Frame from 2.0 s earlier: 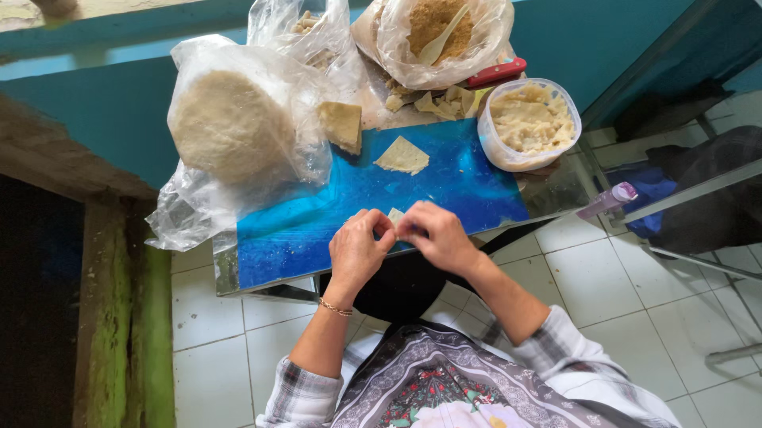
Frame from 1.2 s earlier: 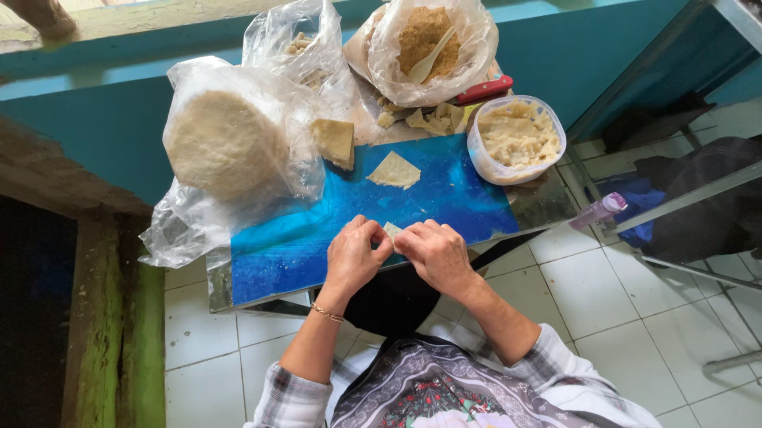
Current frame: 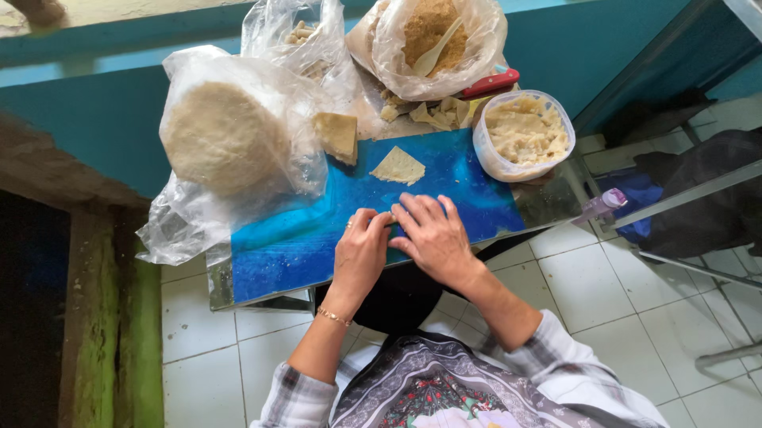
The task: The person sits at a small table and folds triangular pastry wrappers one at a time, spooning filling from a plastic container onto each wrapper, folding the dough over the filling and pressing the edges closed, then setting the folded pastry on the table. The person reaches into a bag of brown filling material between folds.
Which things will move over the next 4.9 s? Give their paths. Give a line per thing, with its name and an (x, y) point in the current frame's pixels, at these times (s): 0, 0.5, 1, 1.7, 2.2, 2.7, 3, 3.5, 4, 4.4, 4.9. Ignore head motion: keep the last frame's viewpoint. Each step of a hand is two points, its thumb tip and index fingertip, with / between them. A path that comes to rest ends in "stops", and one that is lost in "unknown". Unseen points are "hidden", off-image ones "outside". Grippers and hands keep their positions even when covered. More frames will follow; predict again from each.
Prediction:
partly rolled pastry wrapper: (392, 219) (338, 37) hidden hidden hidden hidden hidden hidden hidden hidden hidden
triangular pastry wrapper: (398, 168) (398, 168) (393, 166) (415, 218) (415, 218) (411, 220) (412, 219) (414, 217) (416, 221) stops
white plastic spoon: (433, 53) (433, 53) (433, 53) (433, 53) (433, 53) (433, 53) (433, 53) (433, 53) (434, 58) (428, 72) (425, 65)
left hand: (386, 230)/(388, 220) (367, 193)/(363, 185) (375, 210)/(373, 206) (394, 238)/(395, 226) (395, 234)/(395, 225) (395, 236)/(395, 224) (396, 234)/(396, 222) (395, 233)/(394, 222) (401, 245)/(399, 232) stops
right hand: (395, 245)/(397, 209) (352, 50)/(343, 38) (405, 188)/(409, 176) (453, 198)/(445, 181) (508, 163)/(515, 156) (427, 216)/(404, 200) (430, 203)/(409, 185) (504, 163)/(507, 157) (452, 38)/(453, 23) (457, 60)/(455, 55) (436, 52)/(434, 53)

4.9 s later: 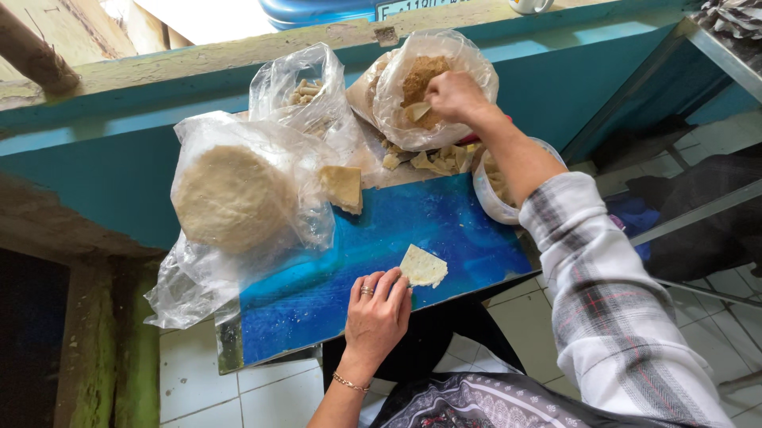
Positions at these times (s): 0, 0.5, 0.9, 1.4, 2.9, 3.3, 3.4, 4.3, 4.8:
triangular pastry wrapper: (423, 267) (418, 263) (416, 262) (416, 263) (420, 262) (411, 260) (409, 260) (410, 256) (406, 249)
white plastic spoon: (420, 111) (444, 96) (445, 136) (430, 259) (439, 115) stops
left hand: (408, 290)/(404, 278) (403, 284)/(398, 273) (398, 283)/(396, 277) (404, 277)/(407, 259) (399, 274)/(389, 268) (393, 267)/(386, 268) (392, 266)/(386, 267) (402, 272)/(405, 270) (401, 254)/(400, 253)
right hand: (429, 97)/(428, 98) (462, 82)/(460, 83) (460, 124)/(459, 126) (439, 247)/(438, 245) (436, 205)/(438, 203) (426, 259)/(434, 254) (423, 262)/(431, 256) (418, 283)/(412, 266) (413, 256)/(413, 251)

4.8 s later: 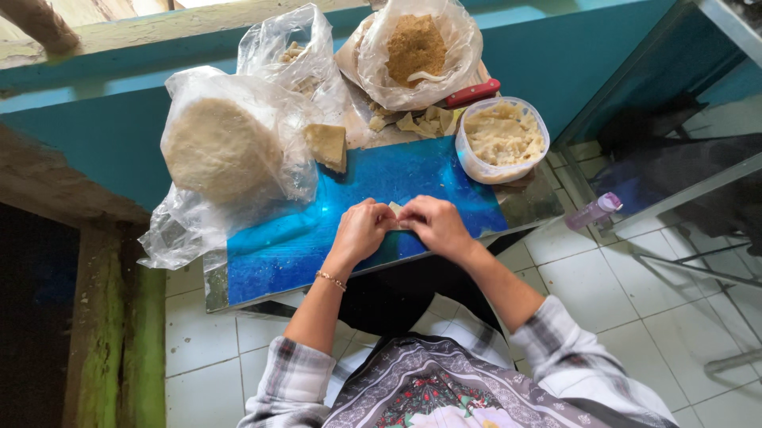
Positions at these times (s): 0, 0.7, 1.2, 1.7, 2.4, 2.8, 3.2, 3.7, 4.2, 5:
triangular pastry wrapper: (395, 215) (394, 221) (395, 218) (394, 220) (391, 201) (317, 46) hidden hidden hidden hidden
small stack of triangular wrappers: hidden hidden hidden hidden hidden hidden (337, 142) (330, 136) (336, 146) (367, 122)
left hand: (391, 221)/(391, 220) (394, 232)/(391, 230) (397, 233)/(395, 229) (392, 228)/(388, 216) (392, 195)/(388, 200) (360, 207)/(364, 209) (371, 213)/(370, 214) (344, 185)/(345, 179) (341, 186)/(343, 182) (350, 159)/(348, 149)
right hand: (403, 223)/(402, 218) (399, 230)/(405, 225) (399, 224)/(403, 220) (399, 221)/(403, 217) (393, 208)/(391, 194) (323, 57)/(319, 47) (340, 157)/(350, 144) (334, 151)/(341, 135) (329, 141)/(342, 134) (377, 124)/(376, 122)

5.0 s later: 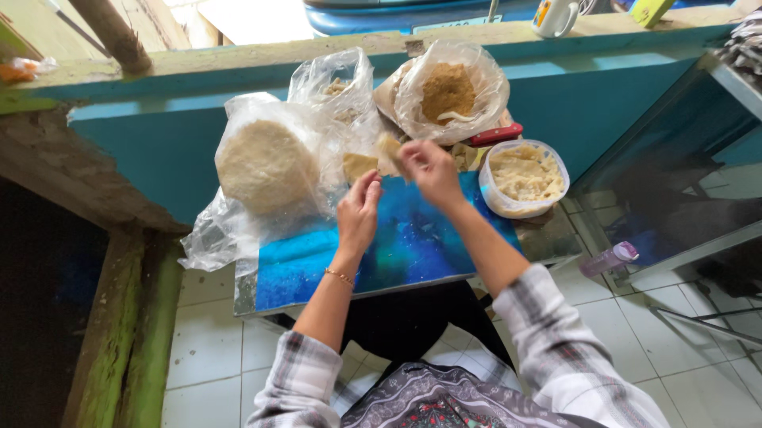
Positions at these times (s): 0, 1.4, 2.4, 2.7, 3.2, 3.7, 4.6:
small stack of triangular wrappers: (394, 153) (385, 203) (384, 203) (383, 199) (380, 199) (381, 201) (389, 198)
triangular pastry wrapper: hidden hidden (398, 191) (402, 185) (419, 175) (421, 178) (414, 183)
left hand: (375, 186)/(374, 176) (388, 202)/(382, 196) (385, 206)/(383, 197) (381, 203)/(380, 194) (378, 201)/(376, 194) (377, 198)/(378, 191) (382, 195)/(380, 182)
right hand: (403, 156)/(403, 154) (394, 195)/(394, 198) (398, 191)/(398, 190) (403, 184)/(403, 183) (424, 171)/(422, 169) (421, 172)/(421, 170) (417, 177)/(418, 174)

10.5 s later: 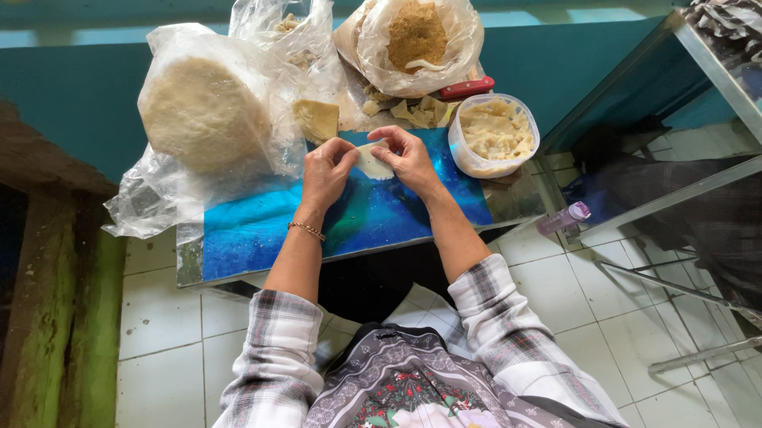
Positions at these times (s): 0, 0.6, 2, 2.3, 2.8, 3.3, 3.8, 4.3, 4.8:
white plastic spoon: (424, 65) (424, 65) (411, 78) (410, 69) (426, 59) (382, 160) (372, 167) (386, 119) (414, 70)
triangular pastry wrapper: (374, 160) (370, 163) (373, 175) stops
left hand: (356, 151)/(353, 152) (353, 166)/(349, 165) (365, 198)/(363, 195) (363, 205)/(365, 194) (367, 206)/(367, 192) (349, 191)/(349, 186) (357, 187)/(367, 177) (349, 184)/(349, 176) (357, 183)/(345, 181)
right hand: (373, 150)/(371, 141) (376, 150)/(370, 143) (422, 69)/(425, 70) (427, 61)/(428, 62) (444, 53)/(439, 51) (396, 154)/(394, 150) (394, 164)/(385, 160) (416, 126)/(403, 120) (388, 160)/(394, 158)

